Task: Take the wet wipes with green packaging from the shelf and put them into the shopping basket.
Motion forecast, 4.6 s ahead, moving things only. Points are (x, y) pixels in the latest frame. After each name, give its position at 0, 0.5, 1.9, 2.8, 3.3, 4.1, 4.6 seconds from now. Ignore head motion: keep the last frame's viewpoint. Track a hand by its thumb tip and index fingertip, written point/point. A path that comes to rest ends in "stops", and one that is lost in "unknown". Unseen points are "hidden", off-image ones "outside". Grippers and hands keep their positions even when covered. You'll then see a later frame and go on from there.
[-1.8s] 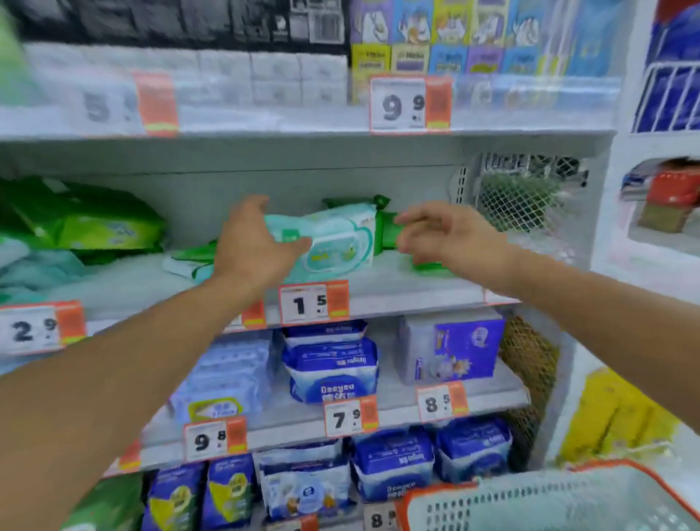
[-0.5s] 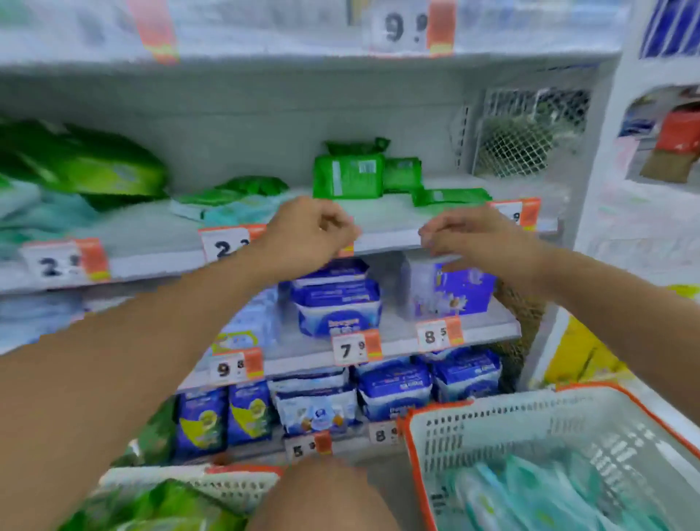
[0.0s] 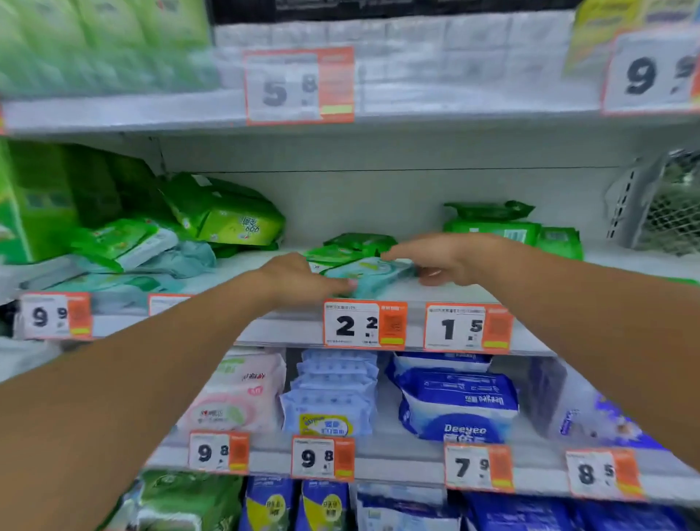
light blue wet wipes pack: (370, 276) (463, 233) hidden hidden hidden hidden hidden
small green wet wipes pack: hidden hidden (514, 286) (396, 272) (452, 267) (353, 215) outside
small green wet wipes pack: (492, 232) (492, 232) (492, 232) (491, 280) (428, 289) (329, 259) outside
small green wet wipes pack: (559, 243) (559, 243) (559, 243) (559, 243) (559, 243) (484, 221) (100, 529)
left hand: (352, 281)/(315, 288) (422, 309)/(399, 251) (494, 298)/(467, 278) (387, 231)/(350, 264) (443, 247)/(426, 267) (309, 206)/(305, 204) outside
right hand: (381, 258)/(393, 260) (456, 254)/(438, 225) (517, 255)/(516, 258) (523, 306)/(505, 277) (472, 234)/(475, 206) (496, 231)/(468, 236) (107, 525)/(120, 525)

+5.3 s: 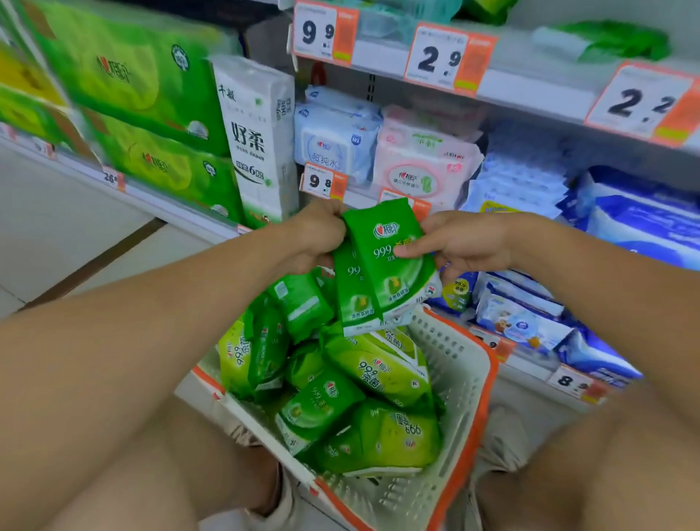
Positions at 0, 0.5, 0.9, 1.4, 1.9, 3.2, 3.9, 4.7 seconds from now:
small green wet wipes pack: (354, 287) (432, 317) (459, 344) hidden hidden hidden hidden hidden
small green wet wipes pack: (392, 257) (468, 345) hidden hidden hidden hidden hidden hidden
small green wet wipes pack: hidden outside outside outside outside outside (412, 135) hidden
light blue wet wipes pack: outside outside outside outside outside outside (520, 175) (554, 252)
left hand: (344, 233)/(365, 224) (420, 292)/(425, 291) (450, 280)/(442, 285) (694, 84)/(659, 57) (680, 103)/(647, 70) outside (425, 171)/(419, 164) (494, 208)/(455, 220)
right hand: (394, 257)/(386, 258) (459, 327)/(488, 338) (501, 275)/(516, 283) outside outside outside (475, 211)/(554, 169) (499, 261)/(532, 220)

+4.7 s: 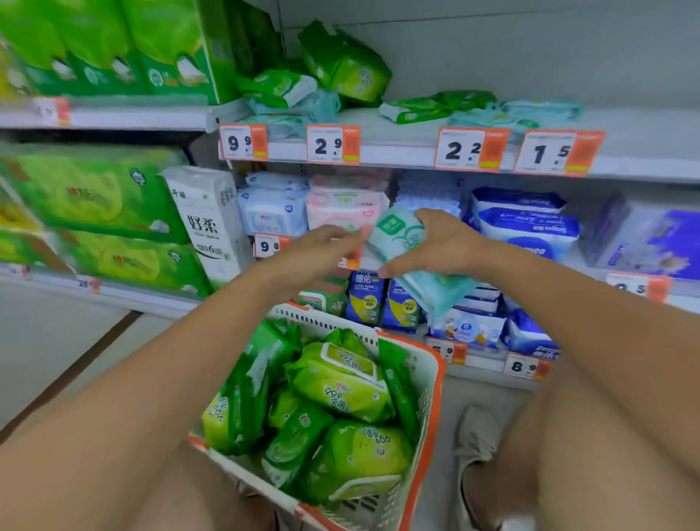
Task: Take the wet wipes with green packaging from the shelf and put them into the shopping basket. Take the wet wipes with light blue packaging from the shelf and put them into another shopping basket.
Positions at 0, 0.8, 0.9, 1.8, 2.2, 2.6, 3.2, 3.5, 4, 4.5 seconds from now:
light blue wet wipes pack: (489, 119) (489, 119) (489, 119) (508, 129) (458, 73) (465, 108) (610, 250) (698, 487) hidden hidden
light blue wet wipes pack: (540, 109) (540, 109) (540, 109) (533, 114) (495, 81) (565, 93) outside outside hidden hidden
left hand: (364, 241)/(352, 254) (663, 275)/(656, 274) (615, 191)/(628, 191) (485, 138)/(481, 115) (453, 99)/(454, 40) (457, 111)/(446, 106) (649, 244)/(651, 253) (674, 302)/(642, 304) (436, 120)/(419, 79) (427, 116)/(397, 123)
right hand: (378, 275)/(397, 243) outside (668, 196)/(667, 188) (510, 124)/(531, 123) (476, 95)/(467, 87) (551, 91)/(533, 92) outside/(685, 235) outside (504, 109)/(520, 78) (454, 106)/(471, 110)

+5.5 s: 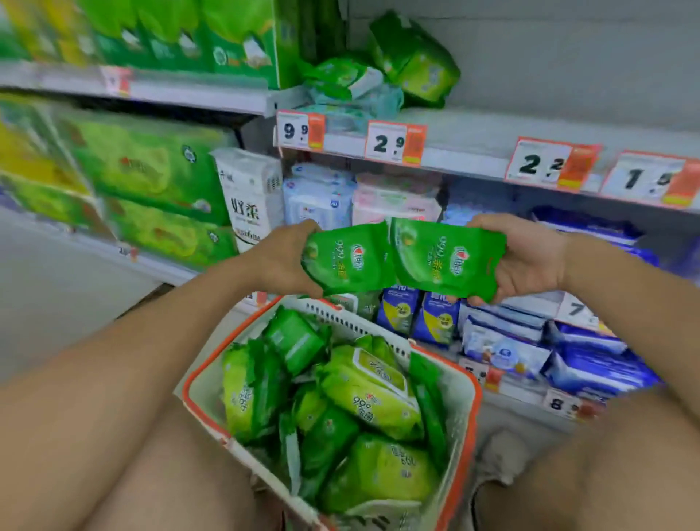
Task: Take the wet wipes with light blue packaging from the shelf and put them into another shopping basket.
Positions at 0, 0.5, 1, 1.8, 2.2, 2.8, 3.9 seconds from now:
small green wet wipes pack: (348, 258) (339, 371) hidden hidden hidden hidden hidden
small green wet wipes pack: (446, 257) (387, 401) hidden hidden hidden hidden (413, 410)
large lime green wet wipes pack: (413, 60) (413, 60) (413, 60) (387, 52) (454, 51) (554, 53) (280, 266)
left hand: (319, 294)/(321, 240) (304, 381)/(348, 330) (343, 141)/(341, 121) (361, 97)/(361, 68) (393, 95)/(372, 62) (522, 25)/(480, 34) (257, 242)/(265, 270)
right hand: (460, 235)/(443, 272) (374, 373)/(386, 387) (407, 140)/(402, 126) (394, 89)/(391, 46) (477, 48)/(491, 50) (626, 49)/(610, 54) (305, 243)/(307, 255)

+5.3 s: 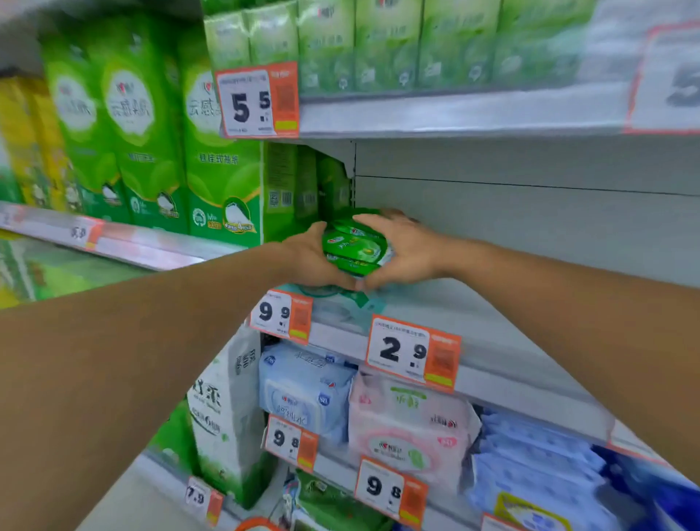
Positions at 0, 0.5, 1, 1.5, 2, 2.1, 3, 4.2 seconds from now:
small green wet wipes pack: (357, 247) (371, 247) (534, 279) (519, 530) outside outside outside hidden
small green wet wipes pack: hidden hidden (345, 255) outside outside outside outside hidden
light blue wet wipes pack: (345, 298) (345, 298) (345, 298) (345, 298) (345, 298) (345, 298) (345, 298) (388, 299)
left hand: (358, 291)/(325, 228) (390, 267)/(352, 234) (420, 303)/(415, 272) (372, 512)/(379, 462) outside/(236, 483) outside/(216, 504) outside (400, 314)/(367, 269)
right hand: (354, 290)/(353, 219) (349, 264)/(349, 253) (504, 288)/(511, 283) outside/(431, 500) outside outside outside (459, 308)/(435, 284)

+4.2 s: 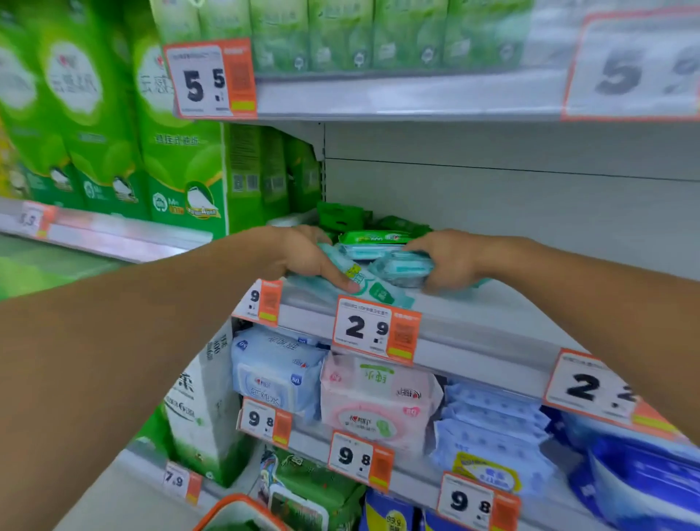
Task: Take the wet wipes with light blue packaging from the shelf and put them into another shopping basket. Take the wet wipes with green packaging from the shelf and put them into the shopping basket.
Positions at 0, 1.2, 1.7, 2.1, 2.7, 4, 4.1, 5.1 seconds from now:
light blue wet wipes pack: (355, 280) (665, 483) outside hidden hidden hidden hidden hidden
light blue wet wipes pack: (407, 267) outside hidden hidden hidden hidden hidden hidden
light blue wet wipes pack: (366, 251) (366, 251) (366, 251) (366, 251) (397, 257) (622, 369) outside hidden
light blue wet wipes pack: hidden hidden (567, 318) (567, 318) (507, 298) outside hidden hidden
left hand: (364, 295)/(335, 252) outside/(697, 479) outside outside (419, 283)/(375, 237) outside outside (393, 263)/(363, 226)
right hand: (422, 287)/(400, 265) outside unknown

